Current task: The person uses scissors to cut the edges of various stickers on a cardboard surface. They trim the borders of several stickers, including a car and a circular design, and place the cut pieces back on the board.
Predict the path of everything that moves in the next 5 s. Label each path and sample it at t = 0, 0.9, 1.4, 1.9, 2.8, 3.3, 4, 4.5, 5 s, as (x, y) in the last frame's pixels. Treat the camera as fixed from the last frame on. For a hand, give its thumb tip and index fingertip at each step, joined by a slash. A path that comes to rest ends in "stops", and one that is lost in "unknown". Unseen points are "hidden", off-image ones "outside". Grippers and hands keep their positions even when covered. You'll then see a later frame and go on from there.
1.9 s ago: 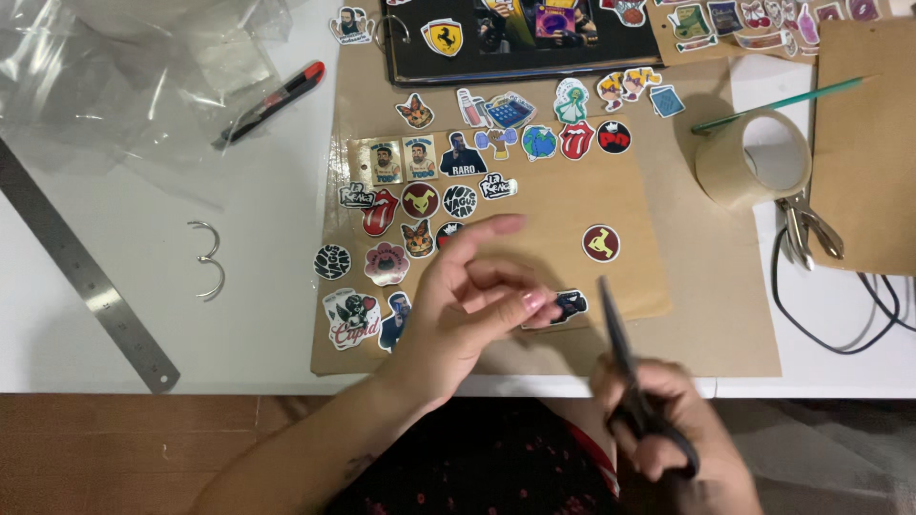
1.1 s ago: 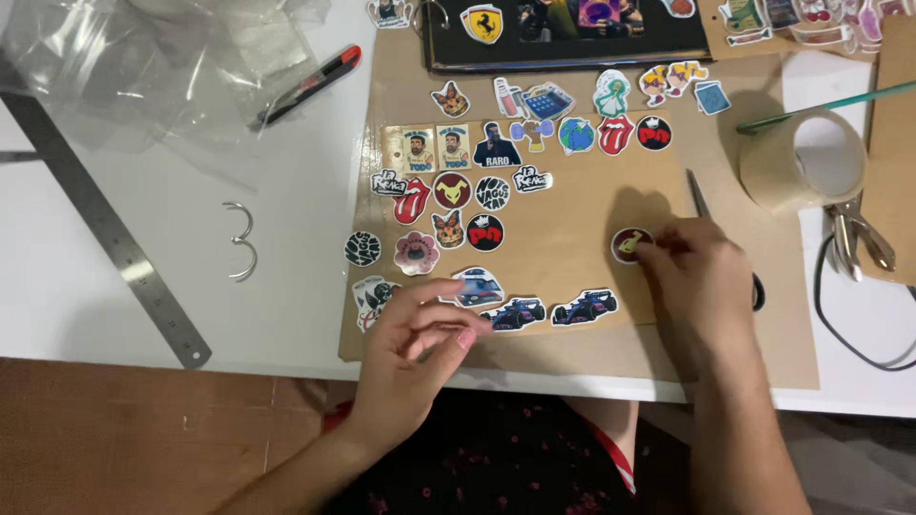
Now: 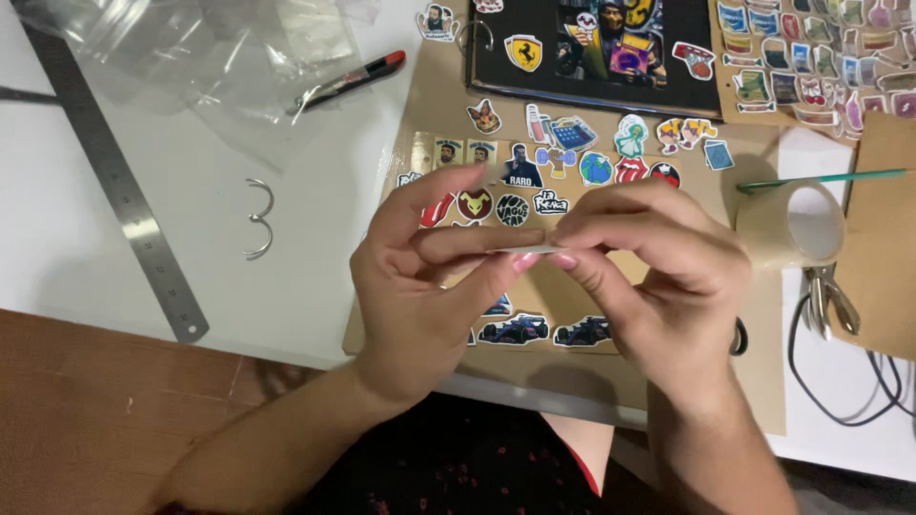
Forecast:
black-handled scissors: (736, 326) (736, 326) (736, 326) (736, 326) (736, 326) (736, 326) (736, 326) (734, 306) (589, 406)
round maroon sticker with yellow animal head: (532, 250) (534, 286) (527, 290) stops
small strip of clear tape: hidden hidden hidden hidden (517, 315) (515, 337) (521, 327) (530, 308) (573, 306)
left hand: (518, 258)/(476, 175) (494, 392)/(502, 309) (492, 386)/(497, 303) (490, 385)/(497, 302) (507, 323)/(521, 300) (508, 342)/(509, 325) (507, 332)/(512, 327) (518, 317)/(519, 307) (564, 309)/(574, 308)
right hand: (554, 246)/(561, 240) (546, 273)/(541, 256) (535, 291)/(537, 267) (532, 289)/(550, 270) (525, 321)/(530, 303) (528, 335)/(528, 335) (695, 303)/(713, 269) (727, 340)/(740, 302) (543, 440)/(565, 400)

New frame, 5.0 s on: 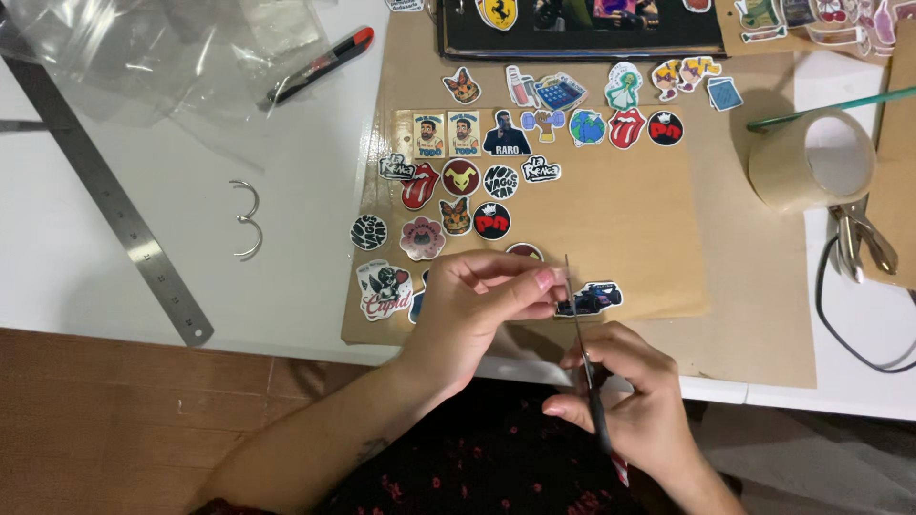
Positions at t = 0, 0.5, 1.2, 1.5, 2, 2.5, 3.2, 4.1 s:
black-handled scissors: (588, 372) (584, 372) (621, 389) (733, 263) (735, 254) (736, 245) stops
small strip of clear tape: (564, 272) (564, 272) (572, 285) (497, 274) hidden hidden (344, 256) hidden
left hand: (550, 275)/(563, 274) (550, 277)/(558, 271) (549, 283)/(548, 223) (467, 265)/(465, 226) (411, 264)/(397, 228) (358, 260)/(343, 231) (326, 254)/(315, 229) (347, 243)/(319, 202)
right hand: (545, 410)/(567, 369) (539, 400)/(561, 371) (620, 467)/(592, 421) (734, 298)/(755, 253) (615, 102)/(619, 96) (513, 90)/(530, 73) (382, 210)/(374, 177) (376, 230)/(391, 202)

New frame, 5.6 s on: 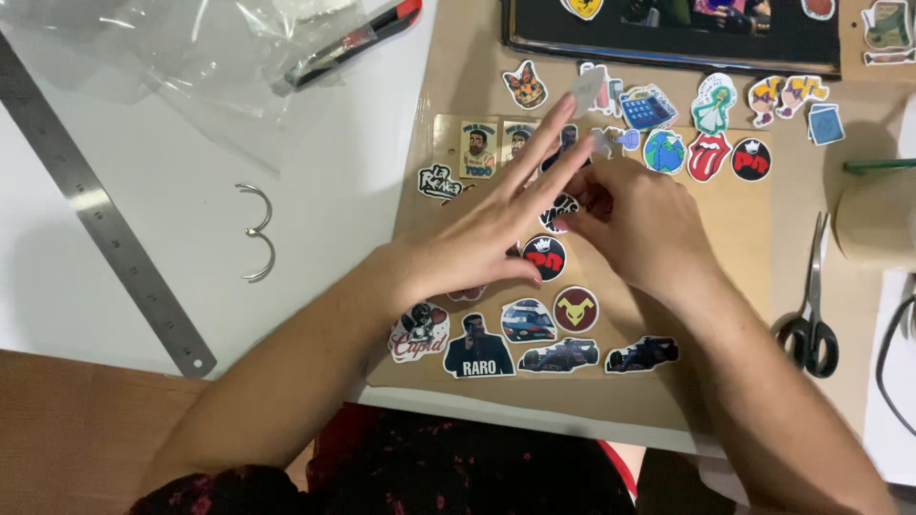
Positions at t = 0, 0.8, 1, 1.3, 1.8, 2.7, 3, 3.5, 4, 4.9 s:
round black-and-white lettered sticker: (587, 90) (572, 81) (573, 81) (572, 80) (553, 81) (560, 83) (558, 88) (576, 169) (605, 184) (646, 319)
left hand: (550, 291)/(592, 141) (552, 293)/(572, 129) (550, 295)/(572, 129) (547, 295)/(574, 126) (505, 229)/(554, 115) (510, 228)/(556, 115) (523, 283)/(538, 104) (487, 365)/(577, 196) (491, 285)/(531, 93) (542, 425)/(585, 235)
right hand: (568, 218)/(583, 206) (570, 193)/(572, 189) (564, 199)/(571, 192) (564, 202)/(585, 190) (546, 267)/(569, 258) (548, 245)/(578, 220) (538, 330)/(546, 301) (530, 334)/(532, 297) (596, 336)/(599, 317) (688, 361)/(669, 345)

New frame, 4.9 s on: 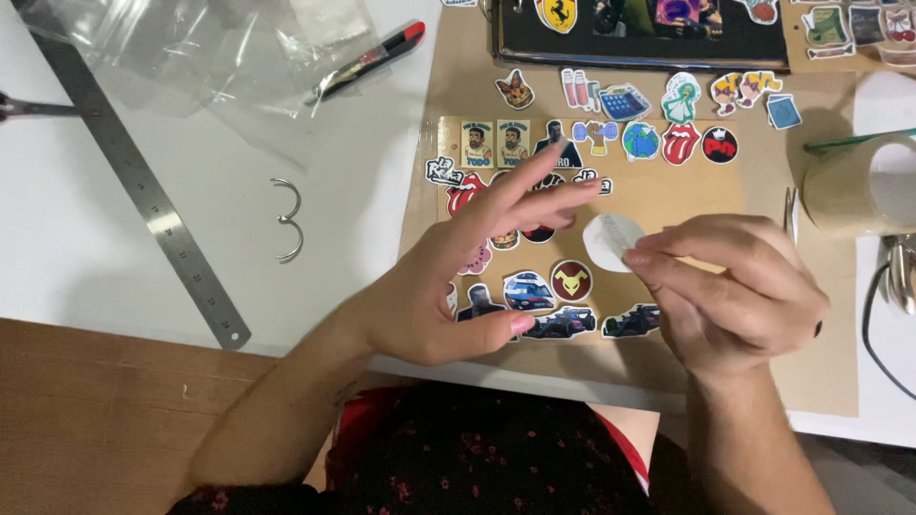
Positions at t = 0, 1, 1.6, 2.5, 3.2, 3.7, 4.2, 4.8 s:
round black-and-white lettered sticker: (614, 242) (636, 176) (579, 222) stops
small strip of clear tape: hidden hidden hidden hidden (550, 197) (542, 187) (580, 275) (616, 299)
left hand: (530, 316)/(550, 151) (497, 210)/(514, 134) (510, 253)/(521, 147) (514, 246)/(524, 143) (509, 242)/(541, 200) (512, 202)/(520, 175) (567, 284)/(576, 276) (620, 320)/(613, 321)
right hand: (649, 270)/(636, 264) (648, 169)/(664, 157) (590, 218)/(601, 203) (583, 216)/(591, 200) (556, 200)/(562, 166) (567, 186)/(566, 192) (599, 270)/(583, 288) (627, 288)/(604, 290)

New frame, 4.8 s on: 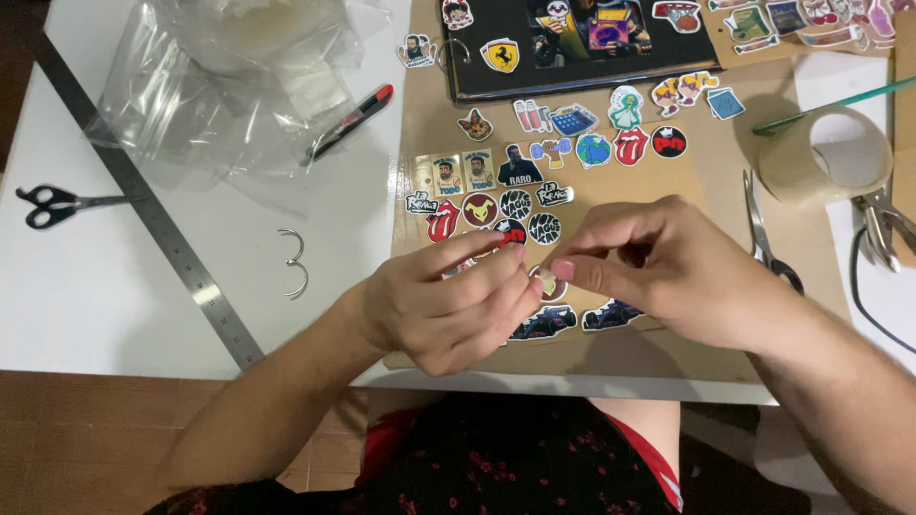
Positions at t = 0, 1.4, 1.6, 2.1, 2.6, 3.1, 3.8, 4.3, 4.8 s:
small strip of clear tape: (544, 279) (551, 275) (551, 283) (552, 306) (543, 324) (541, 340) (535, 355) (574, 322) (585, 307)
left hand: (543, 294)/(531, 293) (535, 279)/(532, 269) (545, 287)/(519, 243) (544, 306)/(520, 246) (535, 317)/(542, 308) (537, 347)/(534, 332) (527, 352)/(527, 346) (408, 215)/(399, 200) (407, 209)/(405, 188)
right hand: (559, 270)/(544, 276) (555, 281)/(559, 275) (559, 284)/(563, 285) (581, 302)/(564, 306) (559, 336)/(569, 320) (544, 340)/(554, 348) (540, 362)/(540, 356) (584, 351)/(581, 324) (592, 323)/(593, 309)

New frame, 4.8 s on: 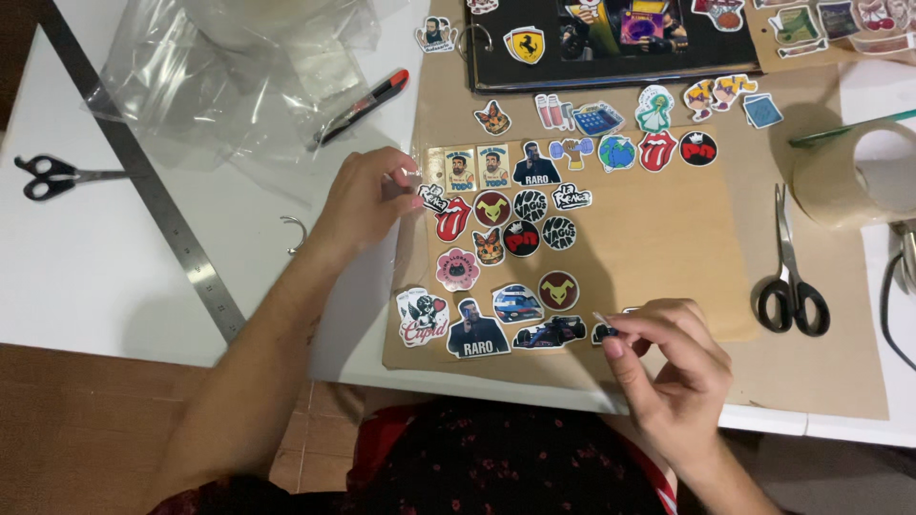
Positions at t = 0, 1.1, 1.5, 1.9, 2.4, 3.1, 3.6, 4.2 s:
La Renga logo sticker: (432, 197) (535, 393) (521, 362) (521, 263) (511, 266) hidden hidden hidden
left hand: (417, 201)/(416, 179) (525, 387)/(538, 381) (517, 362)/(508, 355) (509, 316)/(501, 295) (517, 317)/(512, 274) (567, 351)/(550, 259) (568, 360)/(556, 261) (558, 351)/(555, 252)
right hand: (608, 338)/(610, 323) (548, 404)/(557, 392) (547, 373)/(542, 363) (533, 275)/(535, 260) (530, 277)/(534, 266) (644, 247)/(647, 251) (662, 208)/(666, 206) outside/(911, 213)

